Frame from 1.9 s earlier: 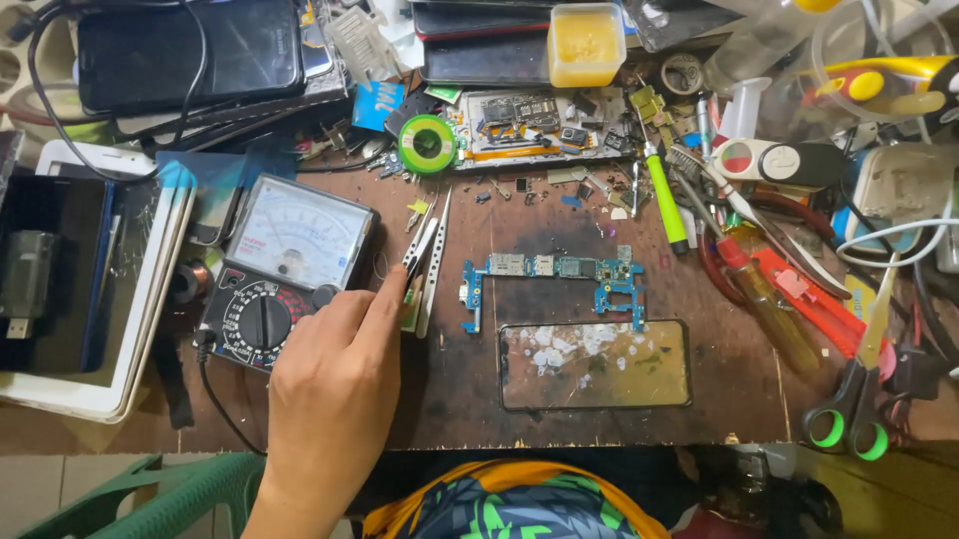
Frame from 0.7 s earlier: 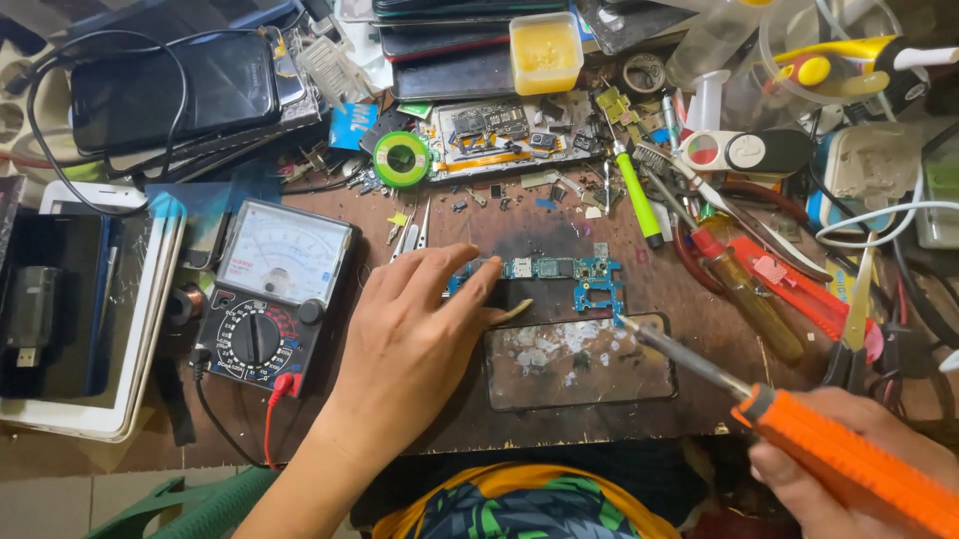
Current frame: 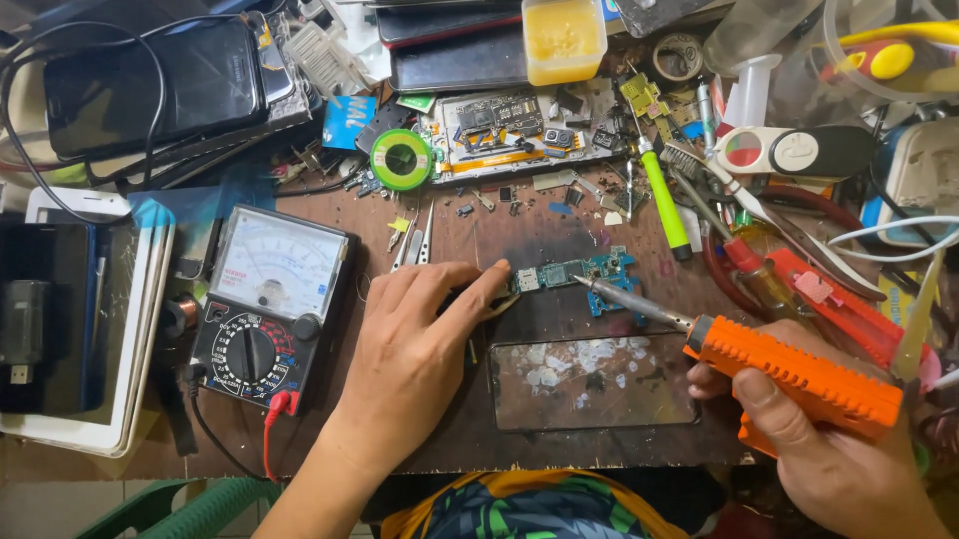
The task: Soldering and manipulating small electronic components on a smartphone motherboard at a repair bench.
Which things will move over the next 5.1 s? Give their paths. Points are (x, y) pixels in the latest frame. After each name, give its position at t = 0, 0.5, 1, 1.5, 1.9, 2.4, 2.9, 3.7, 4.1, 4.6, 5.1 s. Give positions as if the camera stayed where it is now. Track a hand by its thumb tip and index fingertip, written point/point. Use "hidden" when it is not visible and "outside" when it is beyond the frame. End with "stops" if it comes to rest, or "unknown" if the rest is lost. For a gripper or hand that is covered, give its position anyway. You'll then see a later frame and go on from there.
orange soldering gun: (764, 364) (766, 374) (809, 398) (778, 372) (766, 359) (767, 353) (765, 353) stops
left hand: (451, 300)/(503, 269) (460, 301)/(497, 261) (496, 334)/(505, 289) (538, 369)/(519, 332) stops
right hand: (746, 371)/(699, 356) (752, 382)/(704, 354) (790, 402)/(717, 367) (764, 380)/(699, 350) (748, 363)/(706, 338) (747, 354)/(708, 333) (743, 360)/(713, 333) (740, 359)/(698, 342) (738, 363)/(694, 351) stops

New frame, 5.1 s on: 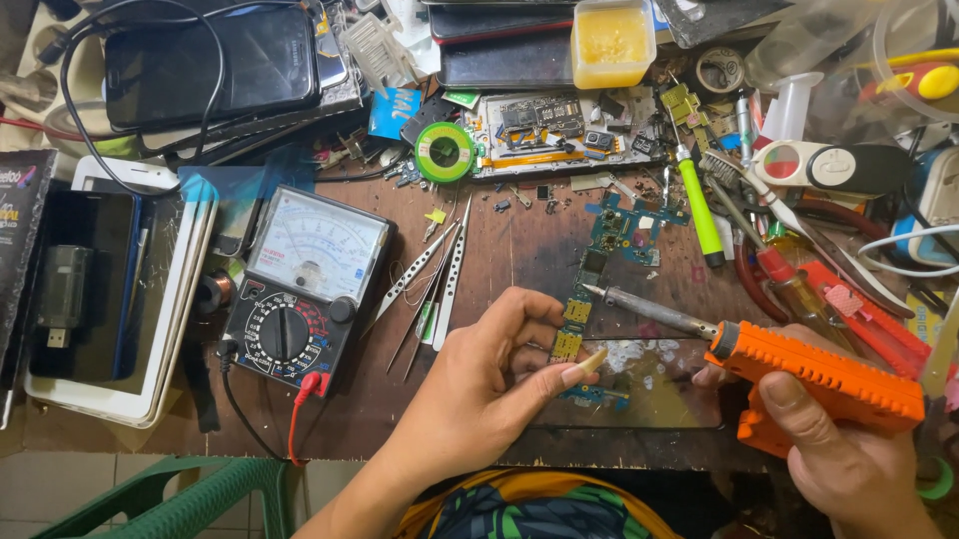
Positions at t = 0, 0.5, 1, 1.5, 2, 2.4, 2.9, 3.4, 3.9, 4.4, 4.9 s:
right hand: (768, 368)/(724, 356) (768, 368)/(727, 350) (782, 372)/(790, 332) (774, 367)/(736, 344) (775, 368)/(732, 346) (772, 369)/(731, 347) (773, 370)/(728, 347) (771, 371)/(725, 358) (770, 368)/(723, 355) (771, 369)/(724, 358) (771, 368)/(725, 348)

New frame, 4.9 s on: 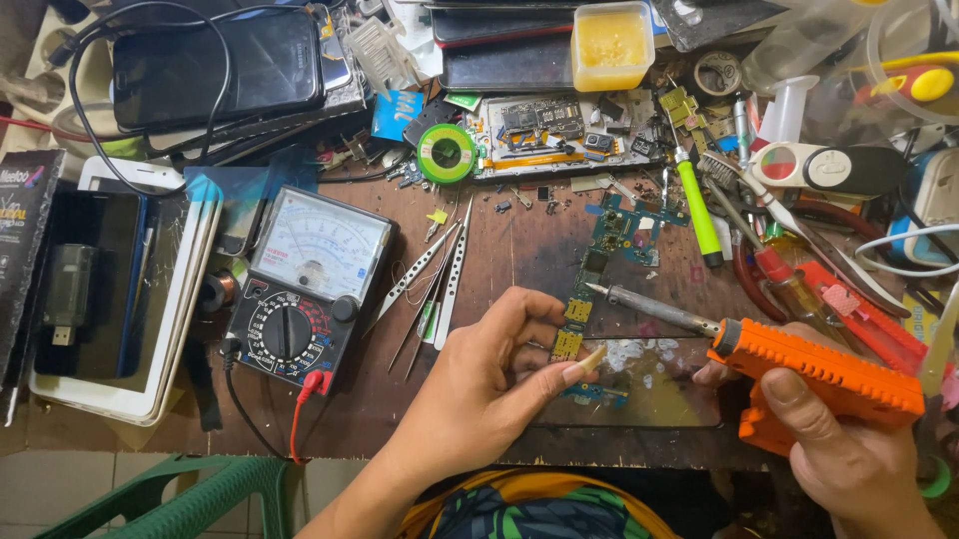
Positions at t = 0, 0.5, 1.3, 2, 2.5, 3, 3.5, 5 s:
right hand: (768, 366)/(723, 347) (772, 372)/(761, 338) (773, 371)/(764, 345) (779, 365)/(751, 331) (776, 363)/(732, 337) (774, 359)/(733, 330) (773, 367)/(726, 347) (774, 367)/(726, 347)

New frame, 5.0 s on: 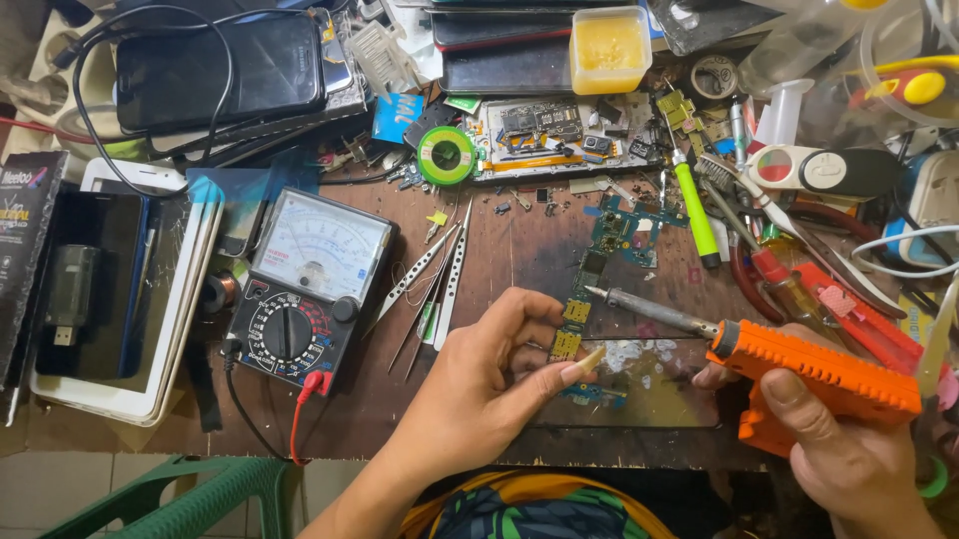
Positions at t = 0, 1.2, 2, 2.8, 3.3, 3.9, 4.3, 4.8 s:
blue smartphone motherboard: (586, 283) (585, 281) (583, 278) (597, 302) (582, 303) stops
orange soldering gun: (788, 361) (798, 356) (806, 363) (825, 391) (808, 371) (792, 372) stops
left hand: (577, 364)/(561, 331) (576, 362)/(562, 330) (572, 360)/(562, 320) (533, 261)/(544, 278) (514, 259)/(534, 276) stops
right hand: (771, 367)/(724, 347) (777, 362)/(732, 331) (793, 368)/(729, 342) (814, 391)/(743, 375) (792, 373)/(766, 337) (775, 376)/(760, 341) (769, 374)/(751, 350) (766, 375)/(753, 342)

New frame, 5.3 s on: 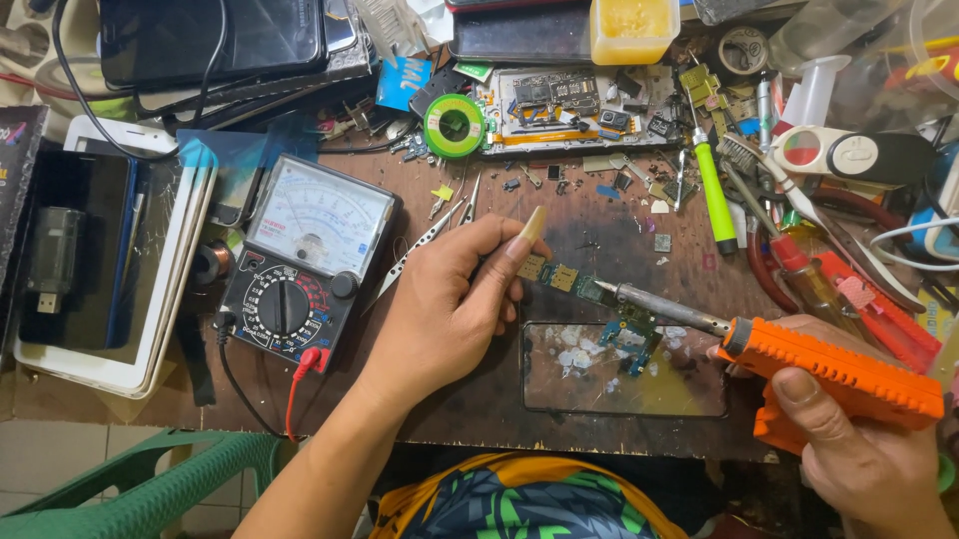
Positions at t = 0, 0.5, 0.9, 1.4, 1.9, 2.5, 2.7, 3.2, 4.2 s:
blue smartphone motherboard: (592, 287) (593, 287) (592, 288) (592, 288) (592, 288) (591, 288) (590, 282) (629, 314) (595, 265)
orange soldering gun: (806, 359) (803, 362) (803, 363) (802, 364) (800, 363) (816, 364) (843, 364) (837, 364) (868, 348)
left hand: (526, 242)/(544, 261) (525, 242)/(544, 261) (525, 242)/(544, 261) (525, 241)/(544, 261) (525, 242)/(544, 260) (523, 241)/(543, 260) (520, 240)/(541, 256) (554, 259)/(579, 275) (557, 226)/(512, 197)
right hand: (785, 365)/(766, 335) (784, 367)/(772, 331) (783, 366)/(762, 338) (780, 368)/(764, 334) (785, 370)/(777, 328) (790, 363)/(760, 328) (831, 369)/(761, 342) (735, 348)/(732, 340) (780, 346)/(803, 315)

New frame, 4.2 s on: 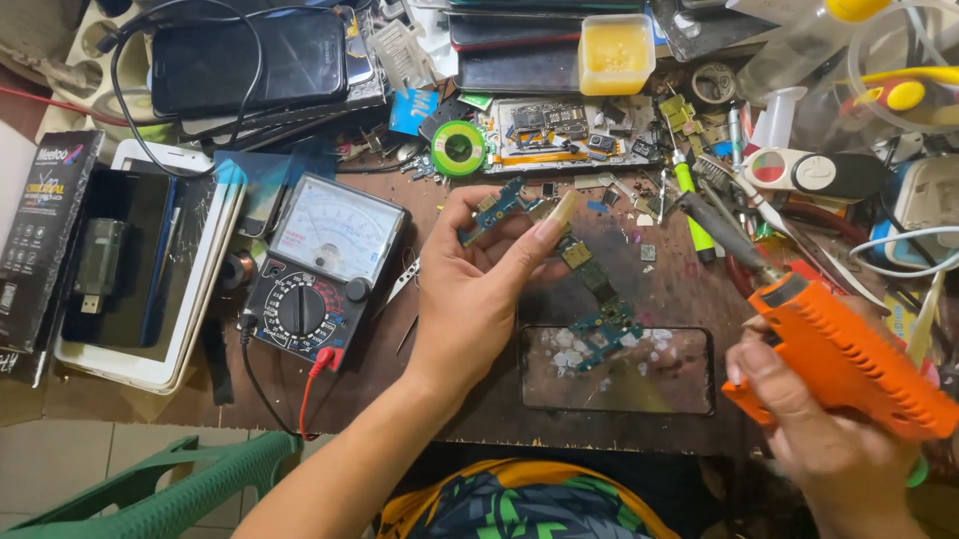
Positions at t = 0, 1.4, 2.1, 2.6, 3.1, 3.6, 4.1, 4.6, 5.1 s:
blue smartphone motherboard: (584, 266) (572, 285) stops
orange soldering gun: (832, 341) (802, 329) (794, 328) stops
right hand: (755, 342)/(775, 314) (889, 306)/(900, 315) (856, 307)/(873, 310) (857, 303)/(871, 305) (860, 303)/(871, 308) (868, 301)/(871, 309) (853, 302)/(863, 307) (856, 302)/(866, 305) (863, 296)/(852, 317)

